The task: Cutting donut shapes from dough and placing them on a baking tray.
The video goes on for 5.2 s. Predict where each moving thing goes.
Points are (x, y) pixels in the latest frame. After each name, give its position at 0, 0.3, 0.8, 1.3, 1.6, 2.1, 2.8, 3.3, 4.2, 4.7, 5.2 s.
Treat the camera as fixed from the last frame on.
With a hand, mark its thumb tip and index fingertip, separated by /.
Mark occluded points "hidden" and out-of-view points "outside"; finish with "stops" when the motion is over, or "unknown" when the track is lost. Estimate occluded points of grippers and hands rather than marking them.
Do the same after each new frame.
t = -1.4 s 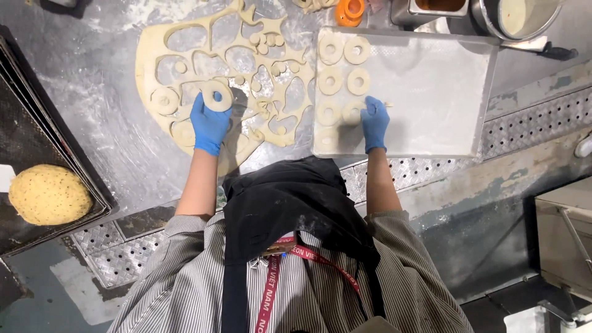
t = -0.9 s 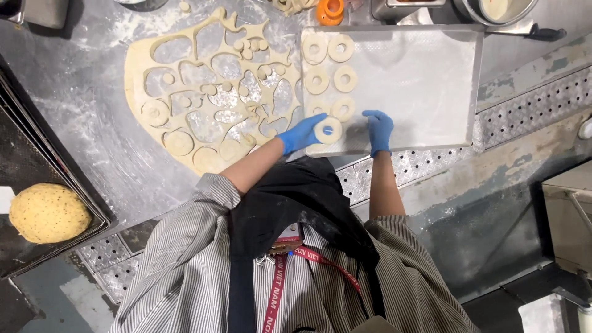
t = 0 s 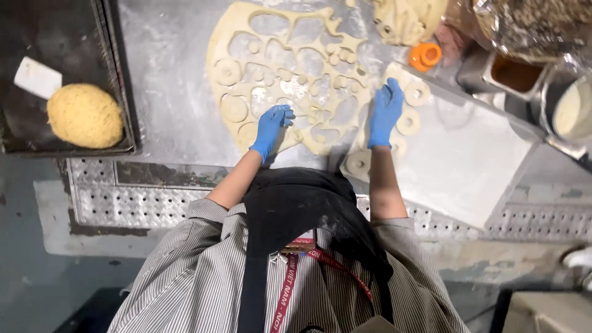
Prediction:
raw dough ring: (227, 72) (227, 72) (207, 100) (210, 106) (255, 95) (327, 115) (418, 106) stops
raw dough ring: (235, 108) (235, 108) (235, 108) (235, 108) (217, 110) (191, 106) (346, 136) (397, 135) (410, 131) stops
raw dough ring: (254, 143) (254, 143) (254, 143) (254, 143) (254, 143) (254, 143) (254, 143) (254, 143) (271, 129) (310, 111) (393, 153)
raw dough ring: (248, 135) (248, 135) (248, 135) (248, 135) (248, 135) (248, 135) (248, 135) (248, 135) (248, 135) (248, 135) (232, 133)
left hand: (281, 109)/(288, 106) (198, 88)/(194, 84) (204, 95)/(203, 92) (189, 82)/(186, 76) (204, 102)/(204, 97) (184, 107)/(182, 93) (335, 128)/(342, 128) (238, 93)/(241, 87) (229, 125)/(219, 116) (216, 111)/(211, 106) (235, 132)/(227, 124)
right hand: (377, 94)/(388, 81) (302, 76)/(302, 66) (206, 102)/(211, 91) (216, 107)/(204, 97) (258, 100)/(253, 88) (326, 119)/(332, 106) (374, 133)/(374, 118) (400, 135)/(415, 129) (266, 133)/(272, 120) (310, 118)/(309, 110) (394, 148)/(400, 144)

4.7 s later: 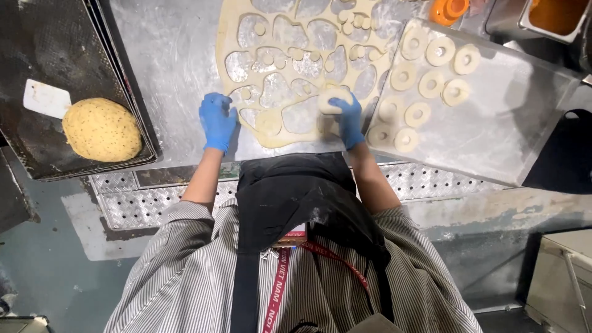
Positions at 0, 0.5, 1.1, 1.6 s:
raw dough ring: (335, 99) (428, 132) (425, 142) (425, 142)
raw dough ring: (269, 122) (257, 132) (384, 127) (414, 171)
left hand: (238, 111)/(232, 106) (259, 130)/(250, 123) (374, 124)/(379, 116) (348, 125)/(352, 121)
right hand: (335, 106)/(333, 98) (428, 126)/(435, 121) (407, 135)/(413, 119) (426, 174)/(439, 170)

